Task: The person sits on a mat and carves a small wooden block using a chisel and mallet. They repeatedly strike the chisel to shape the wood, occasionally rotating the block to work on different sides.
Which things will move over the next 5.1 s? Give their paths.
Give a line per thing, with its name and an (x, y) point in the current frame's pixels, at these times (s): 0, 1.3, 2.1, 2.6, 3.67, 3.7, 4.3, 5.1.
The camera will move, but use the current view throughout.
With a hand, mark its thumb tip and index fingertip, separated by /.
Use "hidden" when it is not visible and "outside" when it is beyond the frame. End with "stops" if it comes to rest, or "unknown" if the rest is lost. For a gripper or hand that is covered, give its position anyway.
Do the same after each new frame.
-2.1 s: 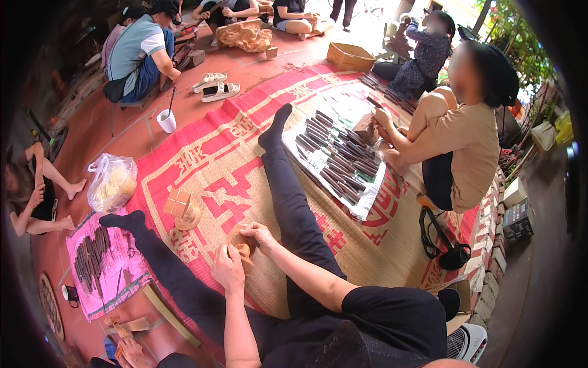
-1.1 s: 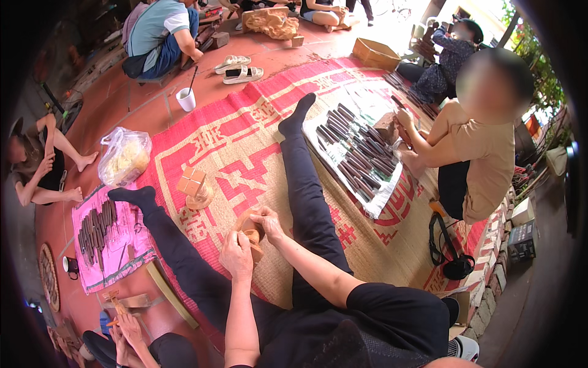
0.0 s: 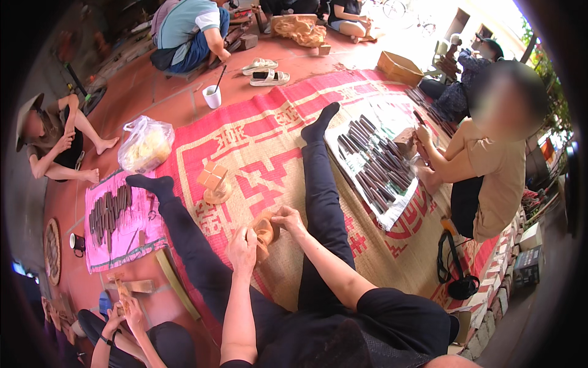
small carved wooden figure: (262, 235) (264, 236) (264, 239) (267, 238) (262, 246) stops
left hand: (249, 229)/(248, 233) (256, 230)/(254, 236) (260, 237)/(257, 243) (262, 235)/(258, 240) (238, 232)/(242, 239) (238, 232)/(242, 239) (239, 236)/(243, 243) (235, 241)/(242, 248)
right hand: (271, 218)/(277, 217) (274, 220)/(279, 220) (264, 227)/(269, 221) (275, 223)/(281, 219) (269, 230)/(275, 228) (267, 232)/(273, 229) (268, 230)/(274, 226) (271, 229)/(280, 228)

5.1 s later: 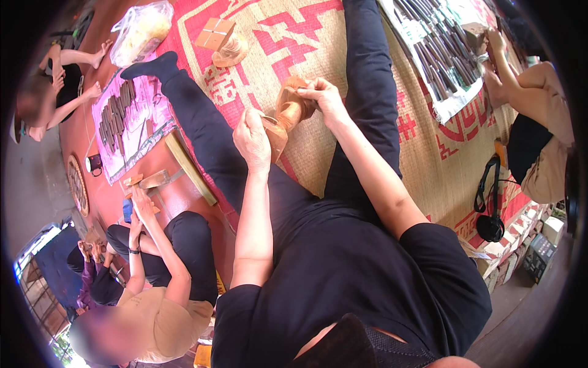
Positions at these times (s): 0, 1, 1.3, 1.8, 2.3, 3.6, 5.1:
small carved wooden figure: (287, 115) (287, 115) (289, 114) (285, 115) (281, 104) (280, 88) (284, 99)
left hand: (250, 110)/(260, 117) (255, 108)/(263, 116) (256, 107)/(263, 117) (252, 109)/(260, 113) (249, 104)/(257, 107) (312, 93)/(298, 97) (330, 105)/(312, 108)
right hand: (300, 92)/(312, 91) (294, 94)/(306, 92) (302, 89)/(314, 88) (298, 92)/(307, 92) (283, 85)/(294, 82) (288, 72)/(293, 71) (289, 80)/(299, 78)

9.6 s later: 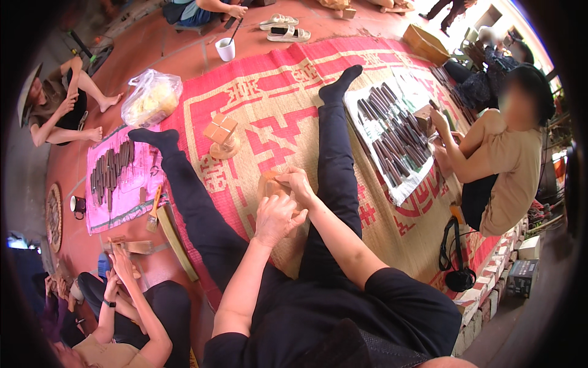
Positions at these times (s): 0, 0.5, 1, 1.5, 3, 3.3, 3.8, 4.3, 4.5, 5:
left hand: (305, 210)/(290, 211) (301, 209)/(286, 209) (289, 214)/(278, 214) (286, 215)/(276, 215) (285, 207)/(275, 208) (287, 205)/(276, 208) (284, 198)/(274, 201) (286, 201)/(275, 205) (287, 203)/(276, 207) (280, 210)/(270, 210)
right hand: (277, 175)/(282, 177) (279, 175)/(284, 178) (273, 187)/(280, 187) (276, 190)/(285, 191) (280, 185)/(285, 189) (273, 184)/(279, 187) (265, 187)/(267, 181) (268, 183)/(274, 186) (276, 177)/(281, 180) (274, 184)/(279, 188)

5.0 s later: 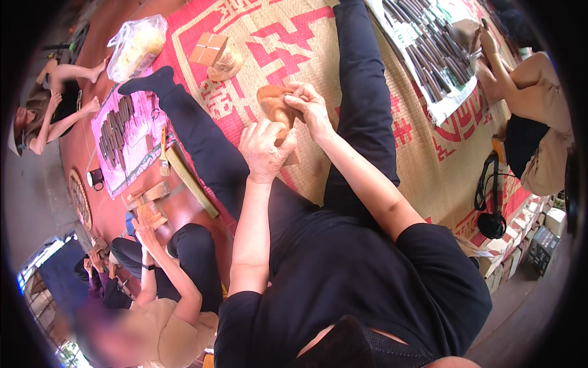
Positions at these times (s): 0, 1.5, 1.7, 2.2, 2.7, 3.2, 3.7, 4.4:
small thin scraper blade: (287, 93) (294, 107) (282, 121) (288, 107) (285, 98) (283, 99) (277, 106) (283, 98)
left hand: (294, 130)/(283, 131) (276, 129)/(270, 130) (271, 126)/(267, 127) (274, 127)/(269, 129) (277, 127)/(271, 129) (282, 129)/(274, 130) (289, 127)/(280, 129) (292, 137)/(282, 138)
right hand: (286, 98)/(294, 102) (289, 109)/(296, 112) (281, 125)/(289, 128) (282, 113)/(290, 113) (281, 102)/(290, 102) (279, 104)/(287, 105) (274, 113)/(281, 113) (281, 103)/(290, 104)

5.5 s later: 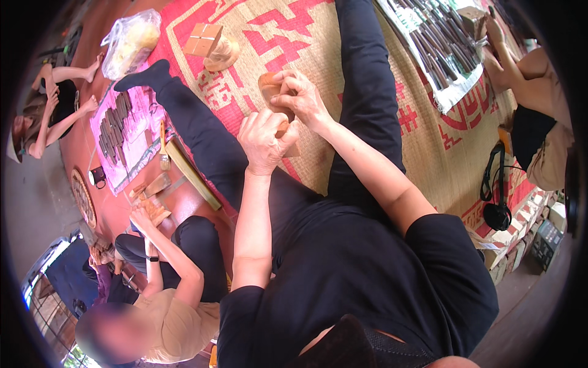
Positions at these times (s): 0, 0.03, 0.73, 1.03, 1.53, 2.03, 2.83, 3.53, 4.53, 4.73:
small carved wooden figure: (277, 105) (279, 106) (273, 103) (281, 106) (273, 100) (281, 106) (279, 112) (285, 112) stops
left hand: (297, 122)/(285, 124) (297, 123)/(285, 125) (291, 121)/(281, 121) (298, 125)/(288, 125) (288, 116)/(279, 116) (294, 125)/(282, 124) (296, 129)/(282, 130) (310, 135)/(295, 135) stops
right hand: (275, 101)/(284, 98) (276, 97)/(285, 94) (274, 106)/(279, 100) (287, 96)/(293, 96) (276, 100)/(278, 93) (284, 98)/(295, 98) (278, 108)/(288, 105) (288, 98)/(288, 96) (285, 111)/(292, 105) (286, 96)/(296, 92)

